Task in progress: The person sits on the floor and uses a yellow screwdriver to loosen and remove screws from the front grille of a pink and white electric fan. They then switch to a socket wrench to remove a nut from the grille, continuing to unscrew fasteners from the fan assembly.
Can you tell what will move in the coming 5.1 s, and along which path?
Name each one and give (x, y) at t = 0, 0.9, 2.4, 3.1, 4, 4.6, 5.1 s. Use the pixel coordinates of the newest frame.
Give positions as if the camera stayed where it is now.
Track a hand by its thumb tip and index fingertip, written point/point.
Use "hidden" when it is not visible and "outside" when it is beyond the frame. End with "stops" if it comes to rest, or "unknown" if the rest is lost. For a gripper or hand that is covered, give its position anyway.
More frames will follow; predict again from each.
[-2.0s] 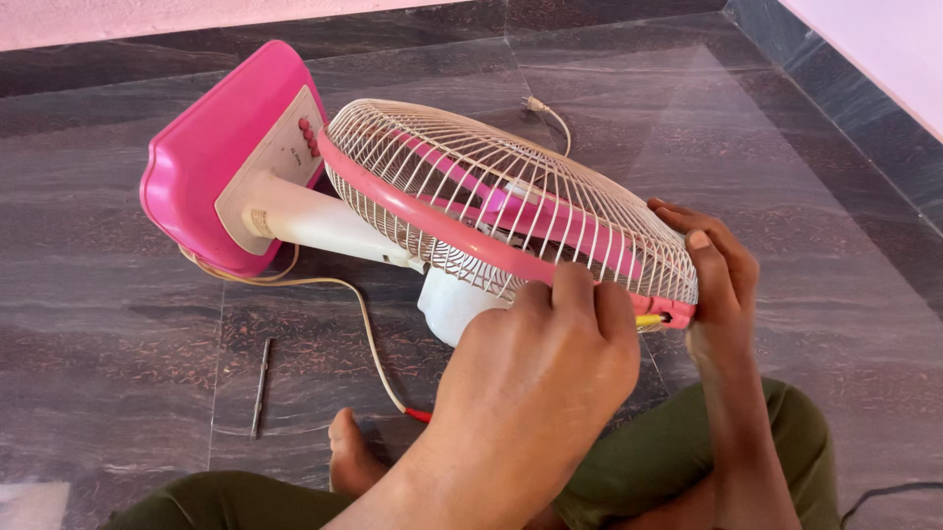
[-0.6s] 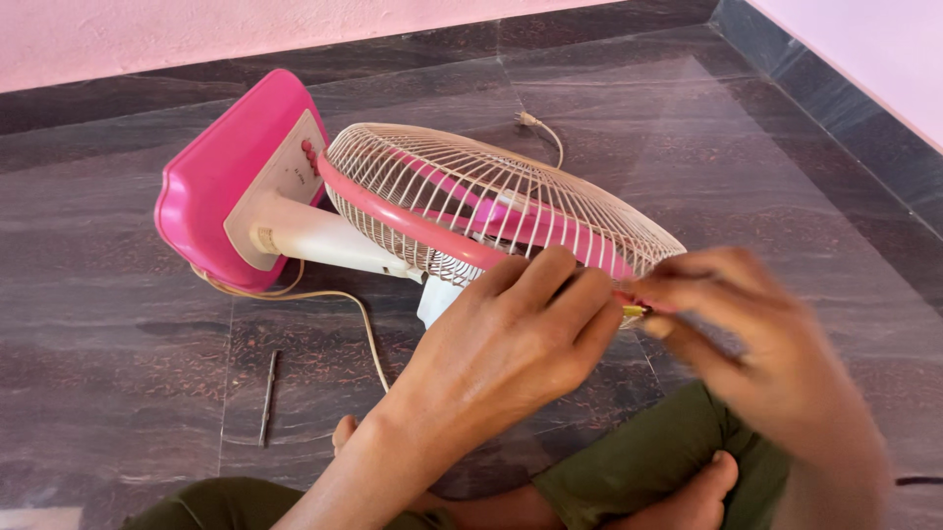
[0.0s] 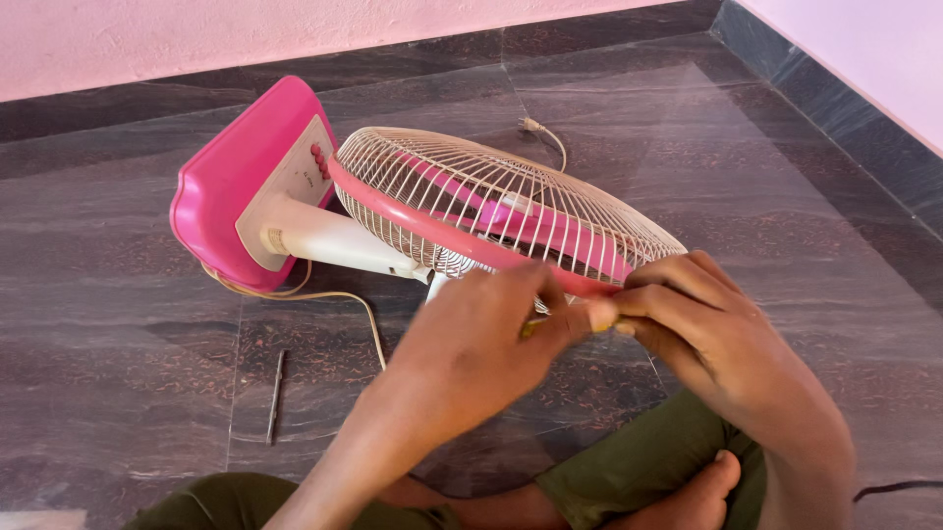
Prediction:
yellow screwdriver: (567, 322) (605, 317) (626, 306) (591, 323) (623, 315) (560, 282) (243, 169)
left hand: (605, 315)/(574, 303) (600, 314)/(567, 339) (563, 342)/(574, 320) (601, 335)/(577, 324) (596, 350)/(581, 324) (534, 300)/(536, 282) (252, 173)/(224, 164)
right hand: (618, 333)/(614, 302) (688, 236)/(649, 220) (686, 237)/(651, 219) (684, 236)/(650, 219) (686, 237)/(651, 220) (709, 239)/(671, 224) (694, 247)/(671, 266)

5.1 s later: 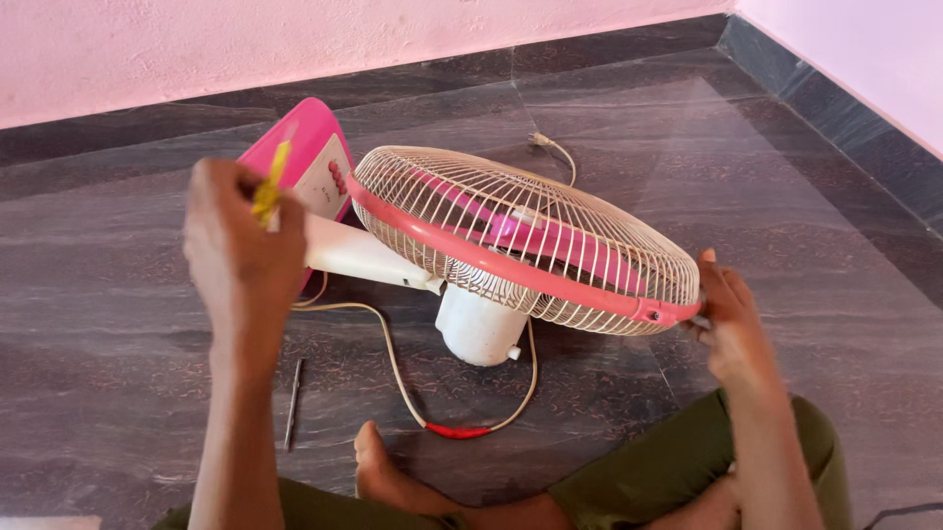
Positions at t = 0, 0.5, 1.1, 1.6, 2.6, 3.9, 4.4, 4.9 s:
pink and white electric fan: (479, 253) (476, 258) (485, 242) (505, 233) (486, 258) (488, 257) (489, 253) (492, 246)
yellow screwdriver: (270, 188) (216, 256) (205, 268) (226, 338) (647, 310) hidden hidden hidden
left hand: (278, 192)/(252, 184) (243, 258)/(214, 257) (229, 262)/(214, 277) (251, 319)/(237, 359) (649, 342)/(624, 287) (667, 288)/(686, 252) (690, 262)/(703, 240) (697, 248)/(721, 219)
right hand: (707, 259)/(685, 278) (703, 274)/(672, 295) (723, 256)/(699, 261) (770, 236)/(711, 237) (721, 219)/(676, 217) (722, 225)/(681, 223) (724, 218)/(692, 231) (728, 219)/(691, 221)

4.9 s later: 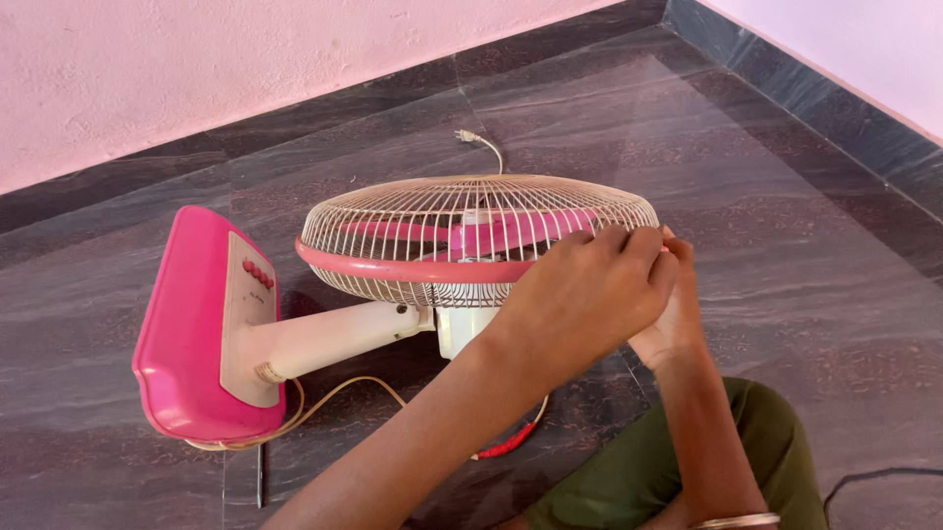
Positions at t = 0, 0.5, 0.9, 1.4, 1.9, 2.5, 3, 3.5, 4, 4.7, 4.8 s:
yellow screwdriver: hidden hidden hidden (628, 262) (657, 259) (657, 264) (657, 268) (574, 339) (548, 325) (560, 317) (567, 313)
left hand: (624, 278)/(643, 247) (652, 277)/(657, 260) (639, 283)/(658, 238) (606, 284)/(591, 290) (620, 288)/(621, 269) (672, 239)/(658, 217) (602, 275)/(603, 256) (583, 349)/(568, 324) (554, 329)/(541, 319) (573, 333)/(531, 331) (578, 335)/(534, 353)
right hand: (669, 229)/(633, 234) (686, 280)/(684, 236) (663, 275)/(656, 250) (700, 227)/(694, 197) (675, 223)/(652, 202) (680, 229)/(654, 212) (675, 230)/(660, 211) (654, 250)/(644, 232) (656, 258)/(645, 237) stops

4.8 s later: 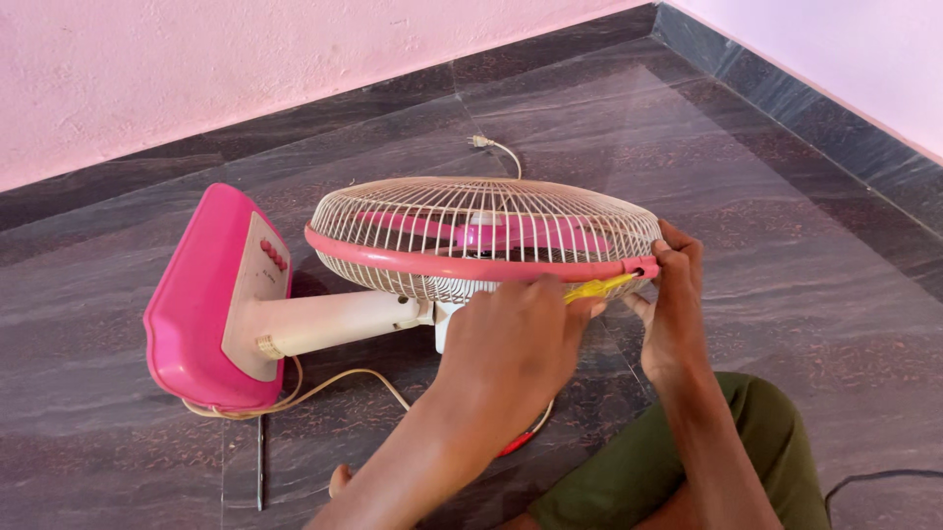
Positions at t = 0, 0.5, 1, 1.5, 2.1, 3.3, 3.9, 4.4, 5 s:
yellow screwdriver: (584, 290) (625, 284) (615, 279) (595, 272) (599, 280) (633, 271) (629, 274) (626, 278) (633, 293)
left hand: (596, 310)/(550, 331) (571, 320)/(572, 294) (582, 301)/(564, 290) (591, 285)/(570, 281) (605, 295)/(570, 288) (581, 291)/(581, 269) (616, 253)/(580, 258) (598, 319)/(576, 293) (626, 319)/(591, 314)

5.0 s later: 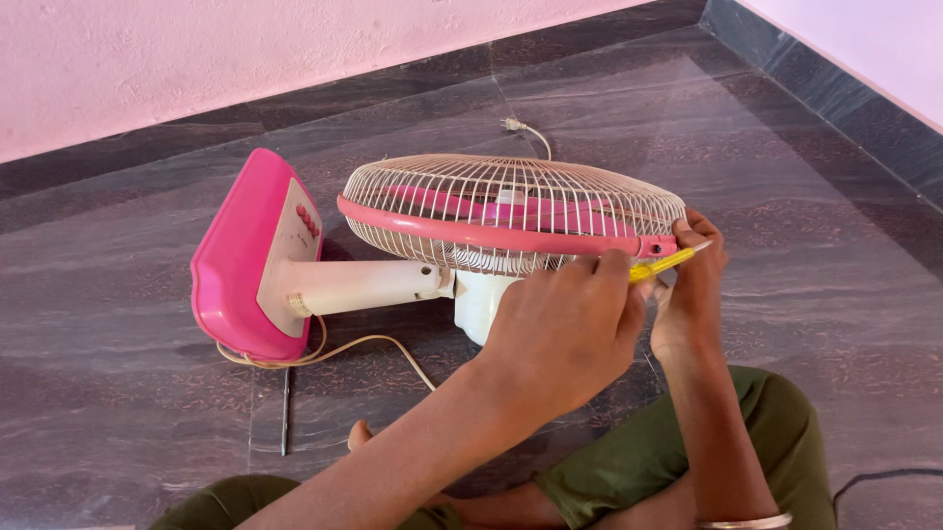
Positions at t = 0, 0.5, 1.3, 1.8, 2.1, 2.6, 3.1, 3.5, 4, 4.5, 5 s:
pink and white electric fan: (464, 240) (460, 240) (449, 242) (448, 238) (448, 239) (448, 242) (458, 247) (462, 250) (452, 248) (427, 232) (422, 231)
yellow screwdriver: (648, 269) (603, 276) (546, 268) (540, 263) (539, 266) (545, 269) (561, 277) (618, 269) (622, 266) (611, 255) (618, 285)
left hand: (640, 294)/(606, 289) (597, 293)/(575, 275) (544, 288)/(542, 262) (534, 276)/(529, 255) (533, 279)/(527, 257) (542, 285)/(539, 256) (554, 297)/(553, 270) (561, 306)/(582, 281) (569, 295)/(588, 278) (564, 292)/(582, 267) (593, 294)/(610, 228)
right hand: (687, 221)/(680, 210) (674, 226)/(671, 220) (671, 230)/(677, 223) (680, 231)/(672, 224) (680, 232)/(672, 232) (677, 232)/(672, 225) (681, 237)/(676, 224) (685, 239)/(676, 227) (693, 237)/(679, 223) (657, 262)/(651, 226) (651, 286)/(652, 250)

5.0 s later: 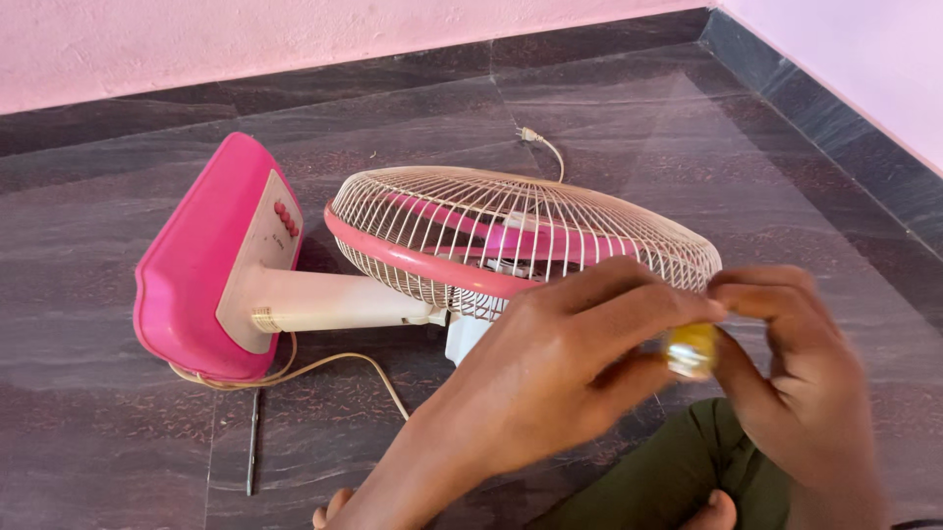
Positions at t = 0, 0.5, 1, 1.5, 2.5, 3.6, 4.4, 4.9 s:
pink and white electric fan: (464, 274) (476, 255) (464, 259) (455, 260) (443, 257) (449, 257) (457, 262) (457, 261)
yellow screwdriver: (691, 349) (873, 274) (816, 286) (764, 299) (696, 319) (655, 305) (653, 320) (667, 305)
left hand: (686, 373)/(719, 295) (574, 338)/(560, 180) (546, 297)/(550, 207) (549, 294)/(550, 200) (601, 321)/(602, 247) (654, 340)/(625, 309) (579, 321)/(562, 195) (593, 324)/(573, 225)
right hand: (709, 342)/(716, 302) (824, 277)/(816, 268) (751, 293)/(758, 268) (708, 299)/(720, 279) (700, 320)/(677, 270) (711, 335)/(705, 279) (671, 336)/(661, 287) (672, 311)/(673, 276)

